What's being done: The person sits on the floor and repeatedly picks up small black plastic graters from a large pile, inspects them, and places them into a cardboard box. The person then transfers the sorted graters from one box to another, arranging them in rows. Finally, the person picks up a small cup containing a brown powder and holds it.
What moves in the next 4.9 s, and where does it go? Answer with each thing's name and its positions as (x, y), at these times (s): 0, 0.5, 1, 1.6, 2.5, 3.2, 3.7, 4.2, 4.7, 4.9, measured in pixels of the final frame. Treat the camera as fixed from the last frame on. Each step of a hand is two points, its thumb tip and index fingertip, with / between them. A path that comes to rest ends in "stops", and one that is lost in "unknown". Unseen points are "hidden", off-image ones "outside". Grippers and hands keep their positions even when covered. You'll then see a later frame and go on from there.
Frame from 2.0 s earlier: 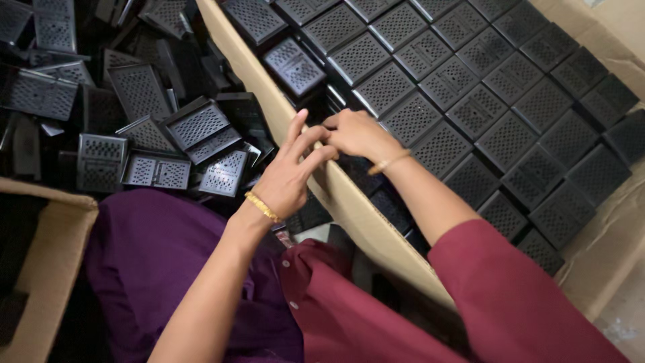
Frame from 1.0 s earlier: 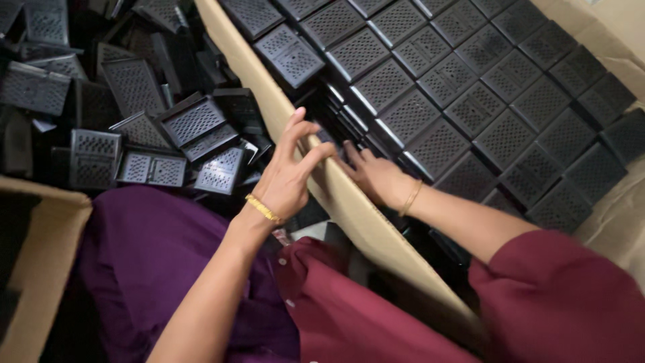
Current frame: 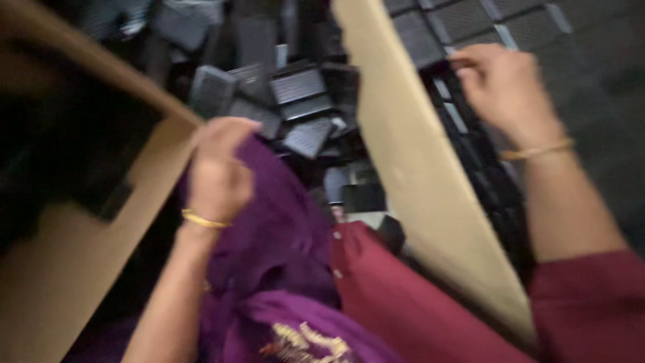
stack of black plastic graters: hidden hidden (123, 216) (162, 192) (89, 254) (93, 245) (138, 207) (132, 220) (245, 185) (399, 147)
left hand: (232, 169)/(249, 133) (167, 172)/(116, 158) (139, 222)/(92, 228) (138, 182)/(133, 205) (80, 266)/(76, 253) (88, 255)/(84, 246) (106, 239)/(79, 208) (188, 238)/(76, 227) (263, 219)/(192, 138) (364, 216)/(370, 86)
right hand: (460, 70)/(454, 54) (228, 160)/(195, 132) (181, 105)/(149, 70) (178, 158)/(158, 122) (185, 248)/(151, 205) (174, 250)/(163, 189) (156, 226)/(128, 167) (183, 242)/(125, 173) (265, 229)/(180, 142) (383, 211)/(437, 66)

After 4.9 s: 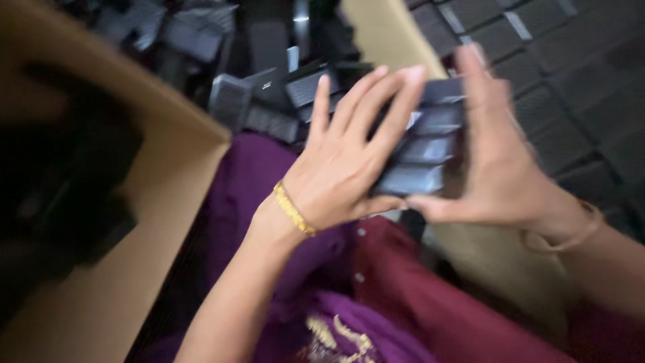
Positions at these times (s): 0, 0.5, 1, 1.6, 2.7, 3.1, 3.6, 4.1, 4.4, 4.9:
stack of black plastic graters: (425, 139) (494, 127) (420, 93) (423, 91) hidden hidden (460, 71) (460, 71) (460, 71) hidden
stack of black plastic graters: hidden hidden hidden hidden (162, 201) (195, 217) (194, 230) (175, 215) (138, 241) (151, 253)
black plastic grater: hidden hidden hidden hidden hidden (168, 180) (193, 184) (504, 69) (503, 56) hidden
left hand: (396, 210)/(407, 82) (377, 126)/(407, 102) (368, 126)/(404, 102) (363, 139)/(404, 97) (162, 202)/(128, 185) (191, 215)/(163, 195) (187, 225)/(174, 208) (199, 225)/(145, 205) (137, 246)/(109, 239) (175, 262)/(143, 273)
right hand: (417, 202)/(469, 57) (520, 149)/(472, 136) (435, 108)/(408, 119) (423, 105)/(403, 110) (324, 173)/(308, 139) (207, 182)/(186, 174) (222, 201)/(180, 184) (484, 83)/(507, 54) (490, 62)/(501, 50) (284, 189)/(259, 173)

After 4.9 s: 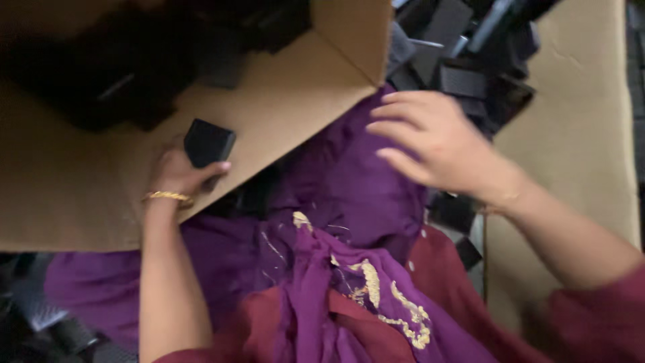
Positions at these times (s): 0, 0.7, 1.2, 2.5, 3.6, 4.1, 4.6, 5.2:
stack of black plastic graters: (209, 146) (180, 113) (200, 129) (244, 124) (234, 133) (239, 125) outside outside
left hand: (224, 166)/(191, 159) (197, 117)/(168, 112) (187, 143)/(188, 121) (216, 137)/(246, 109) (279, 181)/(205, 118) (273, 187)/(201, 114) (399, 131)/(412, 102) (507, 205)/(557, 202)
right hand: (385, 155)/(376, 127) (231, 67)/(254, 45) (293, 45)/(283, 18) (280, 182)/(267, 90) (285, 174)/(202, 113) (286, 177)/(234, 127) (606, 253)/outside (639, 308)/(607, 283)

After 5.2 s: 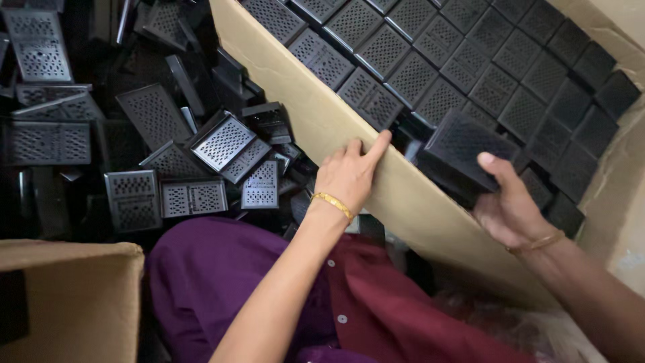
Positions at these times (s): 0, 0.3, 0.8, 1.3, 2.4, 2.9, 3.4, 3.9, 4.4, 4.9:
stack of black plastic graters: (467, 156) (427, 155) (423, 156) (409, 143) (404, 132) (404, 132) hidden hidden hidden hidden
left hand: (363, 166)/(385, 135) (362, 172)/(380, 146) (359, 186)/(381, 154) (356, 190)/(379, 154) (304, 220)/(328, 160) (299, 224)/(322, 168) (287, 247)/(303, 205) outside outside outside
right hand: (485, 160)/(460, 150) (439, 160)/(414, 170) (438, 165)/(406, 182) (420, 158)/(386, 173) (456, 211)/(445, 199) (440, 192)/(429, 190) (433, 171)/(430, 149) (242, 305)/(204, 297) (69, 306)/outside outside

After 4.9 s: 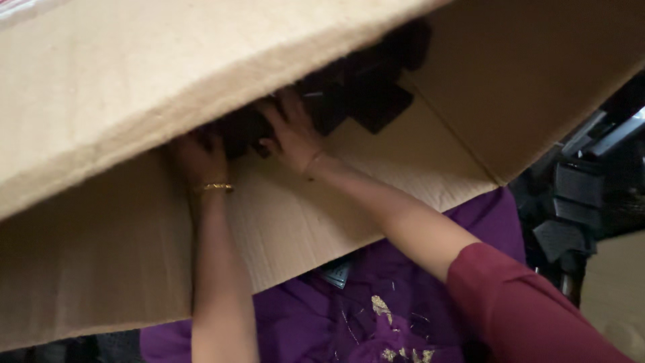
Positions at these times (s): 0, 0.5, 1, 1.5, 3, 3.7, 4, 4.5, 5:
stack of black plastic graters: (247, 129) (249, 123) (270, 127) (336, 168) (323, 181) (325, 192) (337, 195) outside outside
left hand: (215, 128)/(179, 108) (216, 109)/(175, 105) (233, 130)/(172, 113) (294, 171)/(263, 166) (338, 241)/(274, 156) (343, 233)/(287, 159) (346, 241)/(317, 168) (437, 234)/(449, 228) (582, 362)/outside
right hand: (263, 140)/(263, 97) (254, 125)/(270, 65) (280, 144)/(290, 79) (357, 180)/(345, 146) (341, 232)/(337, 142) (343, 235)/(268, 175) (352, 233)/(309, 178) outside outside

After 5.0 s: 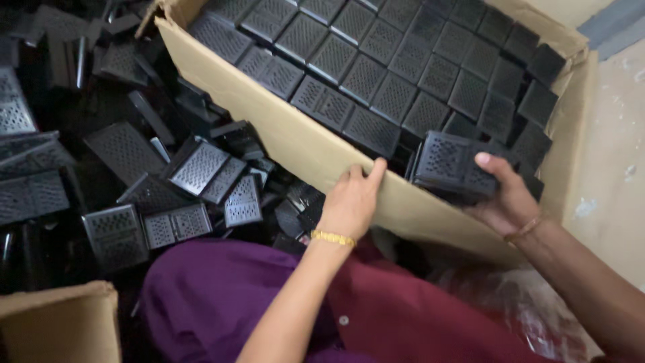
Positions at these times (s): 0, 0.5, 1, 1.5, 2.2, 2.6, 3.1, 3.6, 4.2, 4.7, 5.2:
stack of black plastic graters: (456, 168) (425, 173) (422, 169) (420, 170) (418, 158) stops
small bunch of black plastic graters: hidden hidden hidden hidden hidden hidden hidden (39, 306) (257, 225) (495, 174) hidden
left hand: (367, 186)/(378, 161) (371, 200)/(383, 169) (366, 213)/(381, 175) (360, 205)/(379, 167) (349, 202)/(369, 149) (233, 264)/(224, 227) outside outside outside unknown
right hand: (480, 162)/(454, 159) (444, 166)/(423, 178) (440, 168)/(415, 178) (449, 163)/(419, 194) (437, 190)/(417, 217) (422, 184)/(439, 175) (116, 297)/(71, 315) (11, 295)/outside (305, 227)/(220, 191) (503, 177)/(493, 144) (434, 205)/(424, 181)

